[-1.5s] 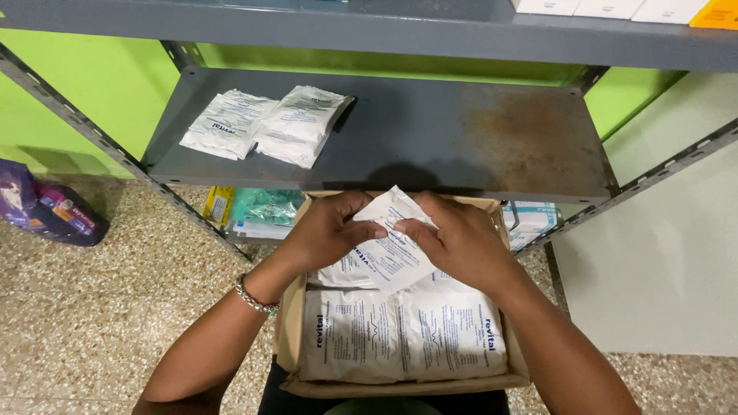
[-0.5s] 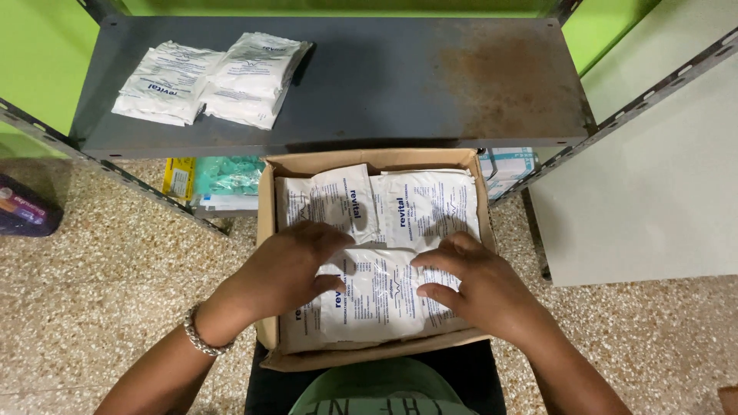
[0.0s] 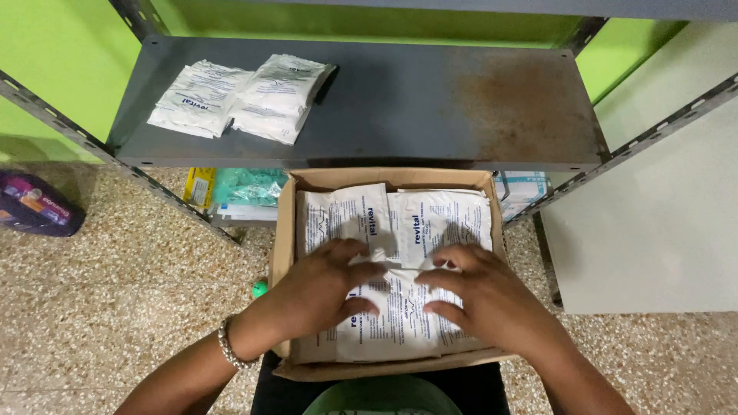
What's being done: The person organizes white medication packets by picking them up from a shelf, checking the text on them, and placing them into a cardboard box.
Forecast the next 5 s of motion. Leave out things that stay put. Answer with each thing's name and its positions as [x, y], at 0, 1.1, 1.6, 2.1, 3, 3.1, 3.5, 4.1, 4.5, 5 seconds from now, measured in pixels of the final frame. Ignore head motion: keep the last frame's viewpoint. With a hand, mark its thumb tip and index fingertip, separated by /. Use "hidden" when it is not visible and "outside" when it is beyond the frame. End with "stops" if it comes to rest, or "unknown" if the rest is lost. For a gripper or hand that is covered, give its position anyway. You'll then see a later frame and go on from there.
white Revital packet: [199, 100] [199, 100] [209, 94] [210, 71] [367, 181] [367, 188] [367, 205] [391, 182] [392, 177] [392, 209]
left hand: [367, 311]/[382, 273] [238, 124]/[227, 102] [186, 112]/[169, 104] [166, 60]/[168, 61] [310, 222]/[310, 156] [334, 215]/[325, 165] [334, 203]/[330, 200] [277, 179]/[304, 169] [282, 186]/[305, 166] [354, 202]/[358, 203]
right hand: [430, 311]/[418, 282] [377, 167]/[373, 155] [370, 166]/[373, 166] [371, 163]/[369, 152] [416, 171]/[411, 164] [412, 171]/[405, 164] [390, 185]/[411, 194] [435, 156]/[436, 164] [412, 172]/[421, 161] [427, 174]/[425, 178]

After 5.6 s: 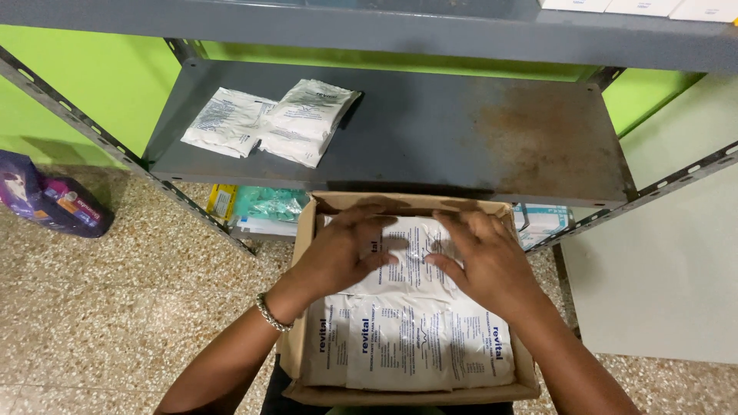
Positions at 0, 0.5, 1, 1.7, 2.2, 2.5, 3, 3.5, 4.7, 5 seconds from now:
white Revital packet: [226, 122] [226, 122] [227, 113] [257, 145] [400, 207] [411, 210] [414, 215] [420, 210] [444, 198] [421, 250]
left hand: [403, 255]/[403, 221] [393, 255]/[396, 216] [254, 160]/[239, 129] [251, 125]/[228, 106] [396, 214]/[393, 168] [378, 198]/[375, 180] [378, 193]/[378, 181] [382, 210]/[380, 199] [393, 233]/[364, 162] [386, 267]/[388, 238]
right hand: [434, 256]/[437, 211] [418, 251]/[418, 204] [399, 203]/[395, 191] [401, 202]/[396, 192] [405, 202]/[399, 183] [441, 191]/[437, 181] [435, 217]/[438, 202] [447, 216]/[448, 185] [478, 192]/[476, 181] [457, 227]/[448, 220]

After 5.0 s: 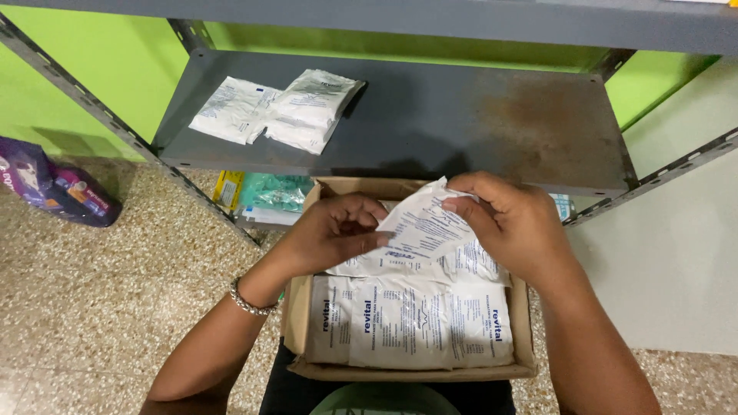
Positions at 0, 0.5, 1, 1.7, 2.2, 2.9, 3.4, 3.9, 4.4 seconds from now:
white Revital packet: [422, 228] [362, 328] [360, 320] stops
white Revital packet: [233, 110] [233, 110] [233, 110] [233, 110] [233, 101] [331, 173] [370, 226] [366, 233] [363, 234]
left hand: [388, 244]/[390, 218] [294, 236]/[310, 192] [327, 216]/[333, 199] [255, 143]/[238, 117] [236, 143]/[233, 136] [271, 144]/[288, 144] [341, 196]/[344, 180] [365, 263]/[370, 204] [350, 270]/[351, 213]
right hand: [457, 204]/[448, 197] [339, 310]/[307, 303] [371, 284]/[360, 282] [366, 240]/[363, 241] [364, 243]/[361, 243] [379, 211]/[381, 176] [400, 220]/[395, 182] [404, 226]/[395, 193] [372, 265]/[369, 208]

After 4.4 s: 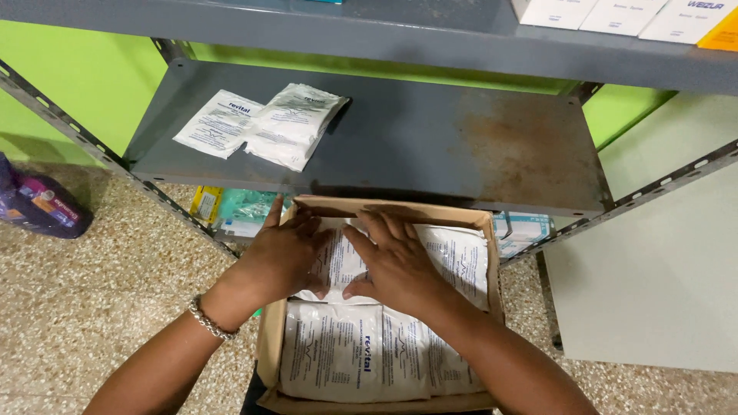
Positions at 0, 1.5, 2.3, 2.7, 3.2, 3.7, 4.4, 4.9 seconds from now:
white Revital packet: [218, 123] [207, 120] [229, 115] [399, 275] [451, 347] [445, 311] [433, 262] [442, 258]
left hand: [326, 295]/[329, 235] [205, 141]/[200, 128] [215, 121]/[205, 118] [371, 276]/[367, 261] [403, 331]/[415, 318] [390, 275]/[402, 262] [403, 246]/[417, 234] [393, 215]/[404, 206]
right hand: [348, 290]/[345, 231] [488, 247]/[487, 232] [510, 246]/[493, 223] [434, 276]/[452, 212] [490, 320]/[482, 305] [500, 291]/[492, 269] [456, 271]/[449, 256] [397, 242]/[390, 223]

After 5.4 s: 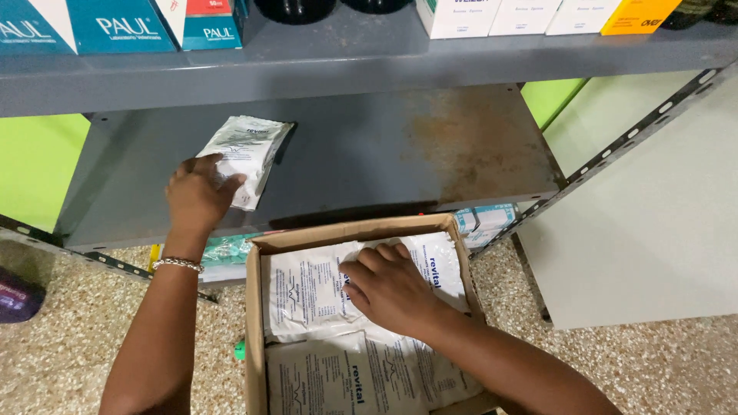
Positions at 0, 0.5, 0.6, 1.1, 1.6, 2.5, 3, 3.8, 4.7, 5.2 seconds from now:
white Revital packet: [246, 148] [244, 149] [241, 150] [241, 148] [273, 142] [371, 224] [385, 221] [373, 224] [377, 218] [374, 225]
left hand: [240, 180]/[218, 158] [213, 169]/[199, 161] [201, 169]/[193, 157] [242, 156]/[206, 155] [261, 149]/[243, 140] [343, 252]/[338, 222] [349, 250]/[357, 228] [349, 240]/[342, 218] [353, 221]/[347, 206] [354, 230]/[347, 210]
right hand: [347, 287]/[342, 269] [350, 286]/[345, 268] [350, 286]/[345, 268] [350, 288]/[345, 274] [349, 289]/[343, 273] [386, 227]/[392, 208] [406, 218]/[414, 205] [393, 222]/[404, 216] [382, 235]/[405, 212] [385, 229]/[410, 205]

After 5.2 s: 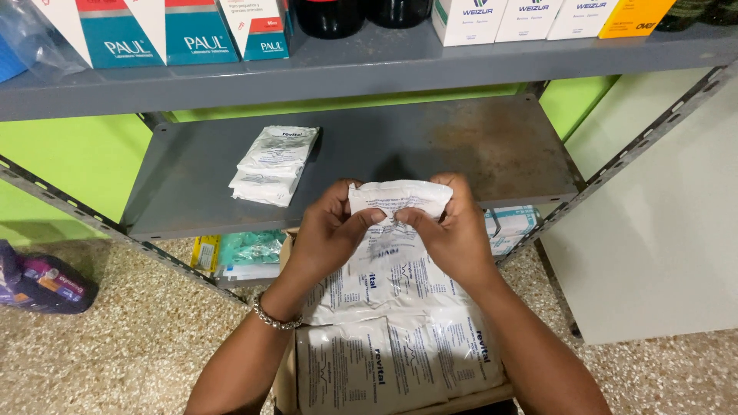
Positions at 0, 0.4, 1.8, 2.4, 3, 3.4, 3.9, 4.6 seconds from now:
white Revital packet: [395, 213] [391, 205] [378, 213] [378, 219] [381, 219] [385, 216] [381, 223] [387, 219]
left hand: [377, 214]/[371, 197] [372, 215]/[366, 201] [361, 214]/[374, 206] [375, 223]/[381, 213] [362, 218]/[380, 207] [372, 220]/[383, 213] [372, 221]/[379, 217] [376, 232]/[376, 225]
right hand: [405, 213]/[428, 192] [394, 214]/[415, 198] [408, 221]/[431, 199] [406, 215]/[415, 212] [418, 209]/[428, 220] [396, 230]/[401, 210] [397, 227]/[399, 221] [409, 220]/[416, 215]

